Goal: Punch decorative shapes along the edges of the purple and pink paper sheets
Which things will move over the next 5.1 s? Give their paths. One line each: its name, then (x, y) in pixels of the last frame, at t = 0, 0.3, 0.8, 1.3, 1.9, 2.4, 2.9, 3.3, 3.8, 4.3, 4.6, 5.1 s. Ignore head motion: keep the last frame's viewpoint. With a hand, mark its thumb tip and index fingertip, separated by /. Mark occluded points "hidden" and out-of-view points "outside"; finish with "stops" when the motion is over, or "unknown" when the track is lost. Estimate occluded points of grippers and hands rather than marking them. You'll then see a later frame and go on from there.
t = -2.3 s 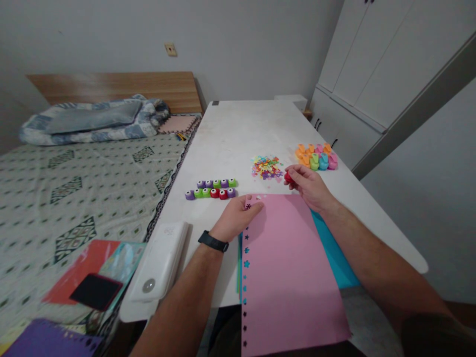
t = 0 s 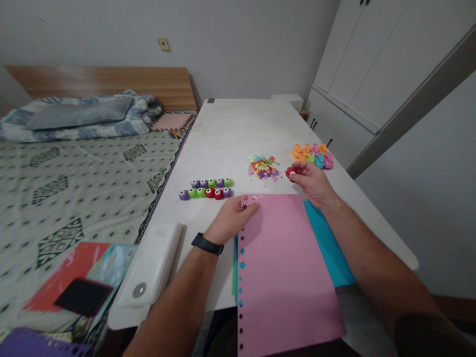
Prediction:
red craft punch: (291, 173) (291, 173) (292, 171) (309, 165) (307, 174) stops
right hand: (290, 176)/(294, 166) (290, 176)/(294, 167) (291, 175)/(296, 165) (305, 164)/(310, 158) (306, 169)/(308, 170) (303, 170)/(306, 172) (306, 177)/(305, 172) (302, 176)/(307, 172) (306, 178)/(305, 169) (303, 177)/(308, 170) stops

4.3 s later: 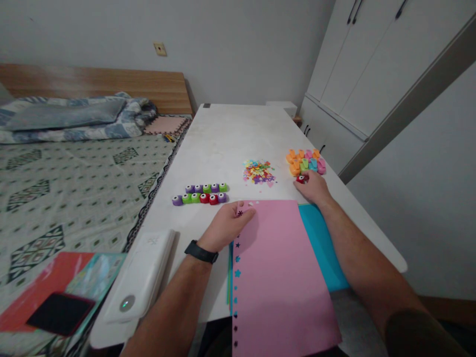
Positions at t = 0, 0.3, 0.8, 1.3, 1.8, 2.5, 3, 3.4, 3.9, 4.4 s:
right hand: (297, 182)/(302, 175) (297, 182)/(300, 174) (297, 182)/(301, 174) (297, 182)/(302, 174) (297, 181)/(302, 174) (297, 182)/(303, 174) (299, 175)/(309, 167) (298, 173)/(307, 165) (242, 166)/(246, 154) (188, 190)/(189, 181)

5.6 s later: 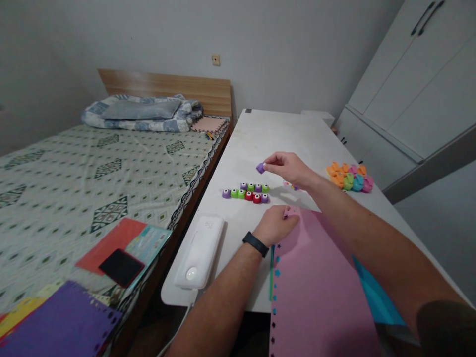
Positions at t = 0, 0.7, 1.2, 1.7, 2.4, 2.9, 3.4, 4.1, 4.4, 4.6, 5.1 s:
purple craft punch: (261, 168) (310, 199) (309, 207) stops
right hand: (263, 168)/(264, 166) (313, 204)/(312, 195) (312, 214)/(307, 201) (313, 218)/(303, 205) (311, 218)/(301, 205) (310, 216)/(302, 205) (311, 218)/(303, 208) stops

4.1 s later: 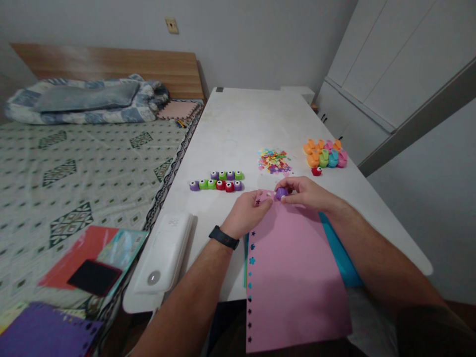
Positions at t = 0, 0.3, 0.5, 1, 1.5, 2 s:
purple craft punch: (281, 193) (282, 193) (282, 194) (282, 194) (281, 193) (286, 184)
right hand: (282, 202)/(276, 194) (282, 202)/(277, 194) (281, 202)/(277, 194) (280, 202)/(277, 194) (282, 201)/(276, 193) (286, 191)/(280, 182)

